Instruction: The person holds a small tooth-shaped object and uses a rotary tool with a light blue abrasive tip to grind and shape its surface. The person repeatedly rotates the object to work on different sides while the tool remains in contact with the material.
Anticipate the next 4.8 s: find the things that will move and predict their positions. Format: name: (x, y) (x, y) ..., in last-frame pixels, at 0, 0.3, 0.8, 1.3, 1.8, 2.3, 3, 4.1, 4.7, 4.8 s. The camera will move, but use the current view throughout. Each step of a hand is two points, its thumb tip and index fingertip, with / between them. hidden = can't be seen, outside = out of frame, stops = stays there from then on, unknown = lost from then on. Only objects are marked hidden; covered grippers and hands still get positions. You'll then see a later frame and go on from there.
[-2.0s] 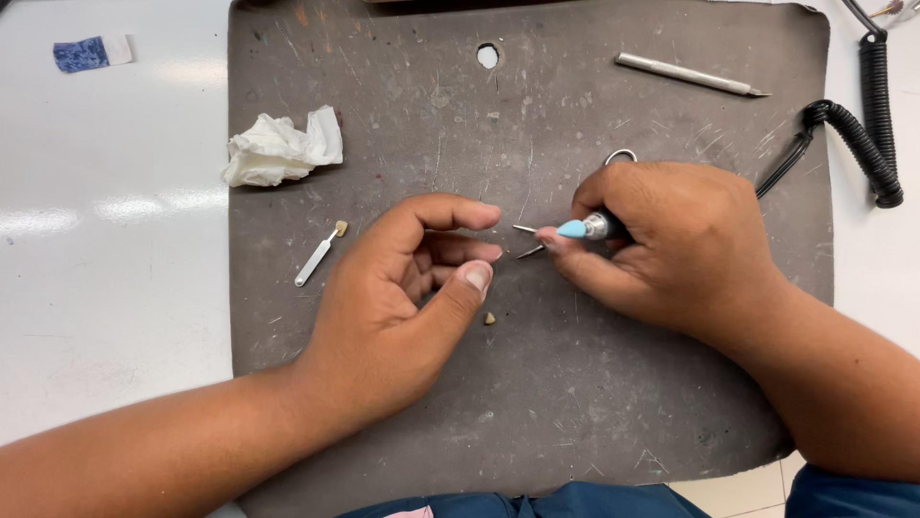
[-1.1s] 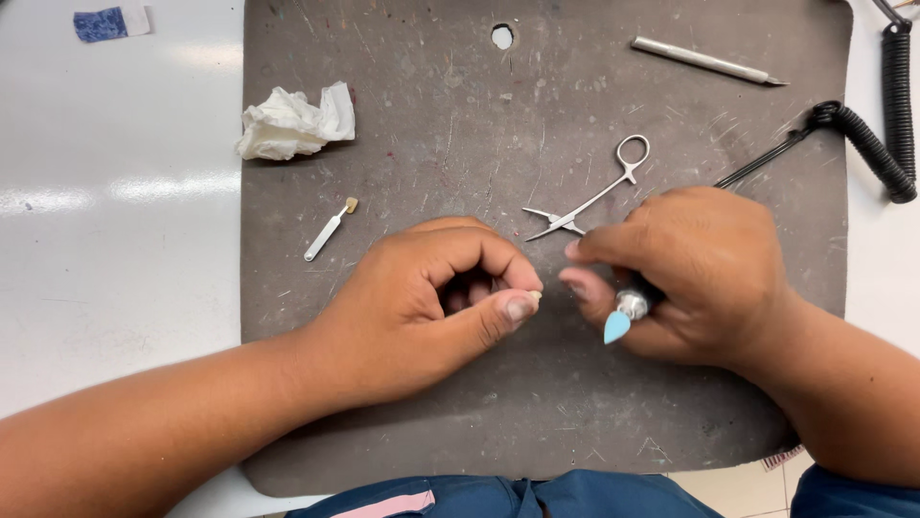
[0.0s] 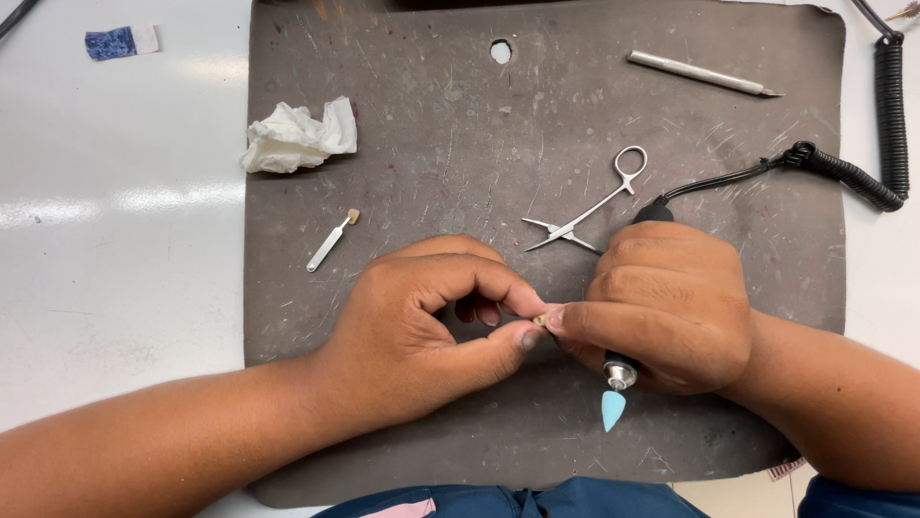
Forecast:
black rotary tool with light blue tip: (622, 360) (623, 373) (650, 352) (670, 339) (639, 367) (632, 358) (612, 301) (590, 306) stops
left hand: (530, 335)/(532, 316) (537, 337)/(542, 314) (533, 343)/(521, 324) (528, 504)/(547, 486) (523, 337)/(517, 310) (529, 324)/(537, 311) (533, 338)/(532, 320) (533, 346)/(526, 330) stops
right hand: (548, 337)/(553, 314) (539, 335)/(538, 313) (542, 318)/(583, 296) (573, 311)/(606, 277) (552, 344)/(555, 306) (549, 323)/(552, 298) (531, 338)/(621, 294) (520, 347)/(610, 299) (520, 356)/(609, 300) (519, 358)/(609, 302)

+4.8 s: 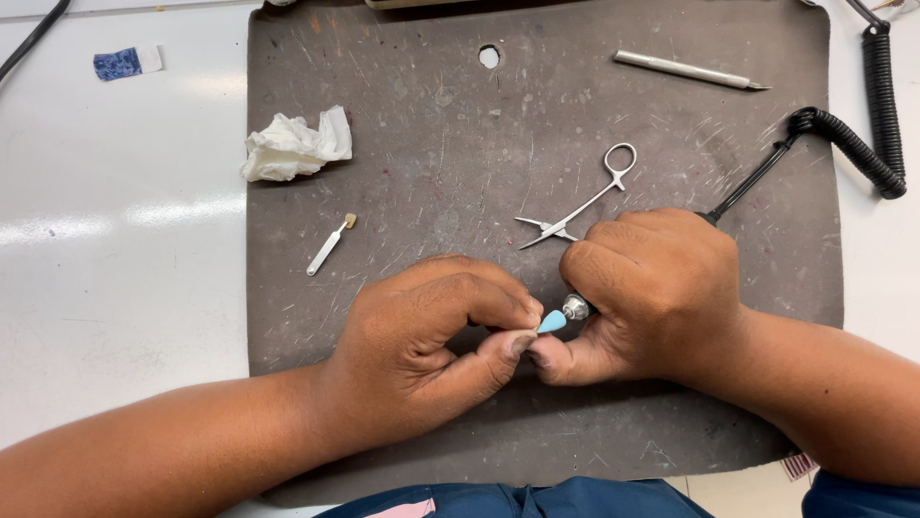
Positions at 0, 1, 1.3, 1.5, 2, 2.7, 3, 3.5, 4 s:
small beige tooth-shaped piece: (533, 329) (535, 327) (536, 326) (535, 327) (535, 326) (535, 322) (524, 297) (525, 294) (537, 308)
black rotary tool with light blue tip: (582, 305) (582, 306) (583, 301) (584, 301) (581, 305) (581, 303) (592, 312) (608, 334) (623, 333)
left hand: (525, 342)/(518, 327) (523, 333)/(514, 321) (523, 331)/(517, 323) (523, 332)/(518, 319) (525, 333)/(519, 321) (521, 331)/(515, 318) (510, 297)/(519, 297) (512, 291)/(525, 300) (534, 327)/(541, 300)
right hand: (514, 353)/(602, 296) (516, 346)/(600, 296) (517, 343)/(600, 293) (516, 340)/(598, 293) (513, 343)/(598, 295) (514, 335)/(593, 293) (519, 347)/(595, 303) (529, 304)/(538, 276) (538, 324)/(559, 297)

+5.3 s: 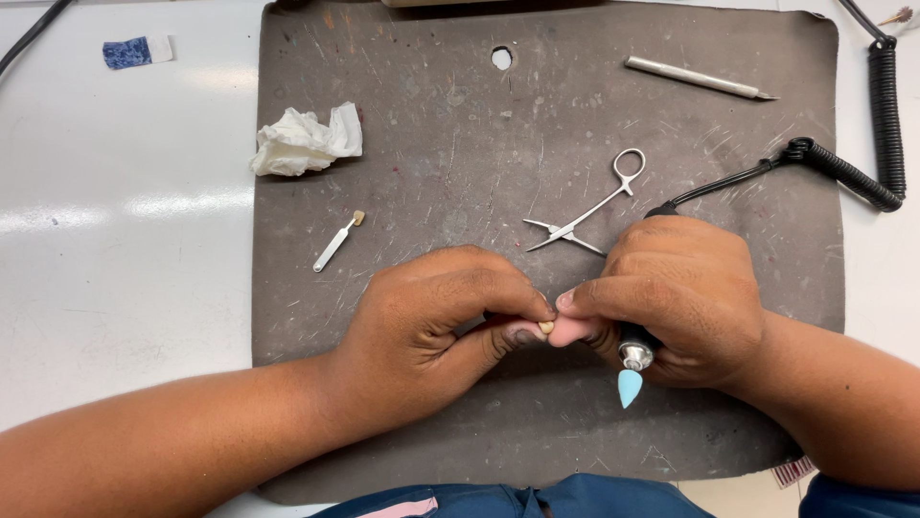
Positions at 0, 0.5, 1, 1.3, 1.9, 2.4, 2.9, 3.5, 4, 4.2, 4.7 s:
black rotary tool with light blue tip: (638, 340) (638, 341) (638, 342) (639, 341) (634, 345) (593, 303) (585, 303) (581, 309) (584, 304) (582, 303) (598, 303)
left hand: (537, 338)/(542, 313) (539, 340)/(543, 316) (540, 337)/(543, 315) (536, 333)/(542, 316) (531, 325)/(543, 310) (526, 340)/(512, 326) (532, 339)/(517, 332) (529, 337)/(517, 326) (532, 343)/(519, 332) (531, 337)/(519, 330) (535, 350)/(530, 331)
right hand: (548, 339)/(570, 301) (547, 342)/(570, 300) (544, 342)/(565, 299) (546, 336)/(573, 302) (543, 330)/(556, 295) (523, 359)/(613, 300) (522, 360)/(609, 297) (517, 356)/(608, 302) (520, 362)/(615, 299) (517, 359)/(607, 299) (523, 357)/(619, 301)

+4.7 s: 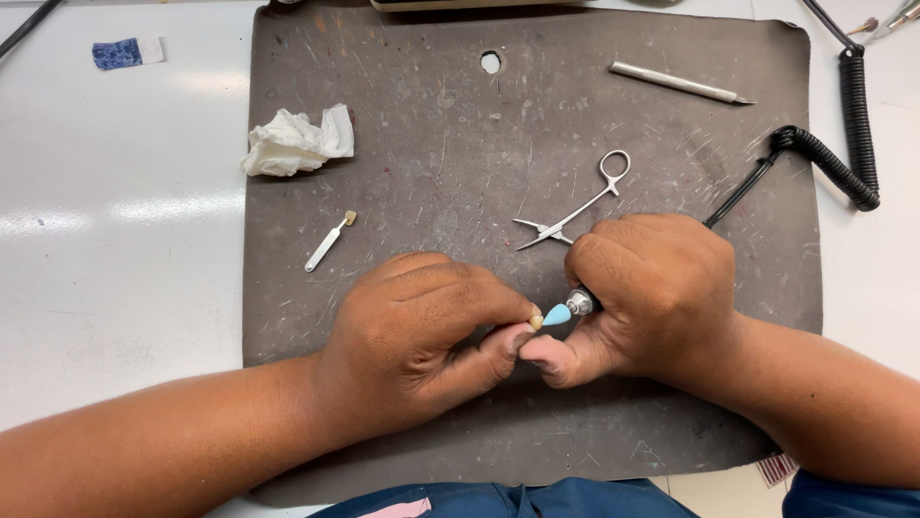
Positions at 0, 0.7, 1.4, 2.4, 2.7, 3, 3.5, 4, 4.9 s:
black rotary tool with light blue tip: (586, 299) (583, 304) (583, 303) (614, 359) (602, 297) (586, 306) (574, 314) (580, 307) (582, 305)
left hand: (526, 345)/(520, 326) (526, 346)/(523, 327) (523, 347)/(521, 325) (523, 327)/(529, 301) (520, 340)/(513, 317) (527, 350)/(511, 328) (527, 351)/(508, 333) (523, 351)/(516, 326) (523, 351)/(516, 322)
right hand: (514, 353)/(607, 297) (513, 357)/(602, 298) (514, 358)/(600, 299) (536, 325)/(541, 300) (529, 337)/(602, 289) (521, 343)/(600, 292) (521, 348)/(609, 306) (522, 345)/(611, 299) (523, 345)/(613, 299)

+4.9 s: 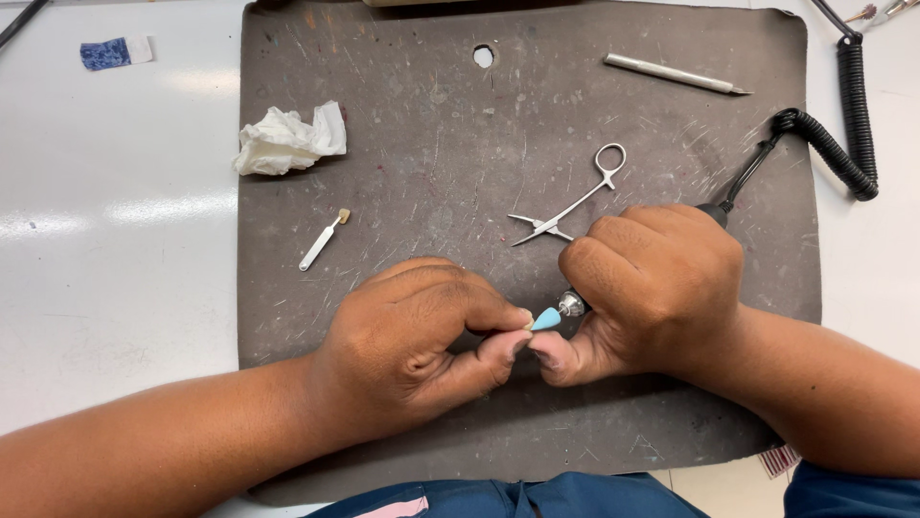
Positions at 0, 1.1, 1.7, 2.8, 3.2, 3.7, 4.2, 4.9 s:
small beige tooth-shaped piece: (528, 327) (524, 327) (521, 284) (485, 131) (509, 188) (521, 230) hidden hidden
black rotary tool with light blue tip: (578, 301) (574, 299) (610, 309) (598, 126) (599, 255) (593, 280) (588, 288) (580, 224)
left hand: (519, 348)/(511, 319) (520, 348)/(505, 327) (510, 299)/(507, 279) (477, 132)/(475, 117) (492, 189)/(504, 178) (513, 242)/(522, 206) (508, 243)/(521, 206) (499, 191)/(512, 167)
right hand: (518, 342)/(610, 294) (517, 335)/(607, 292) (543, 281)/(549, 260) (566, 140)/(568, 97) (537, 240)/(561, 205) (538, 245)/(531, 210) (539, 255)/(528, 222) (528, 203)/(546, 184)

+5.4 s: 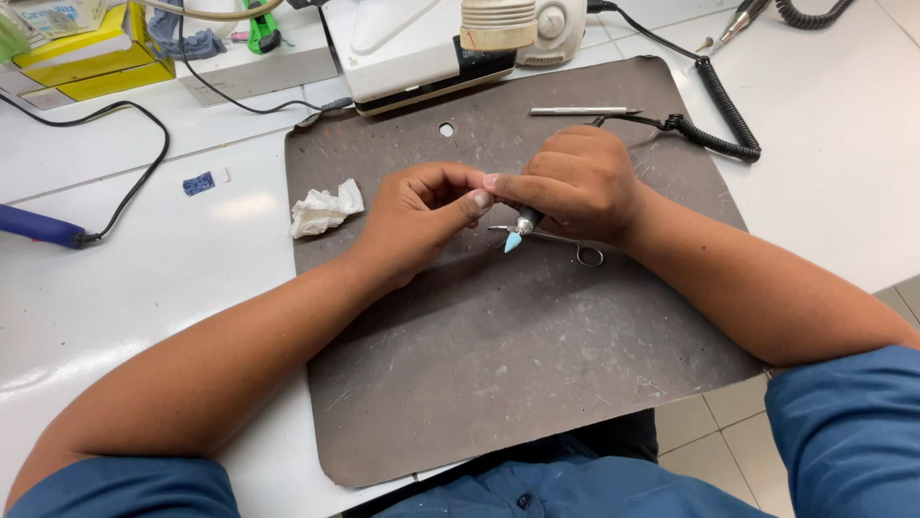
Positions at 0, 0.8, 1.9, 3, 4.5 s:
small beige tooth-shaped piece: hidden (478, 206) (503, 233) stops
black rotary tool with light blue tip: (530, 216) (551, 192) (546, 216) (546, 211) (535, 222)
left hand: (485, 197)/(493, 190) (470, 209)/(480, 208) (490, 233)/(506, 234) (486, 228)/(508, 233) (490, 234)/(501, 231)
right hand: (497, 194)/(485, 182) (521, 216)/(518, 169) (500, 223)/(568, 207) (487, 230)/(563, 204) (489, 246)/(540, 218)

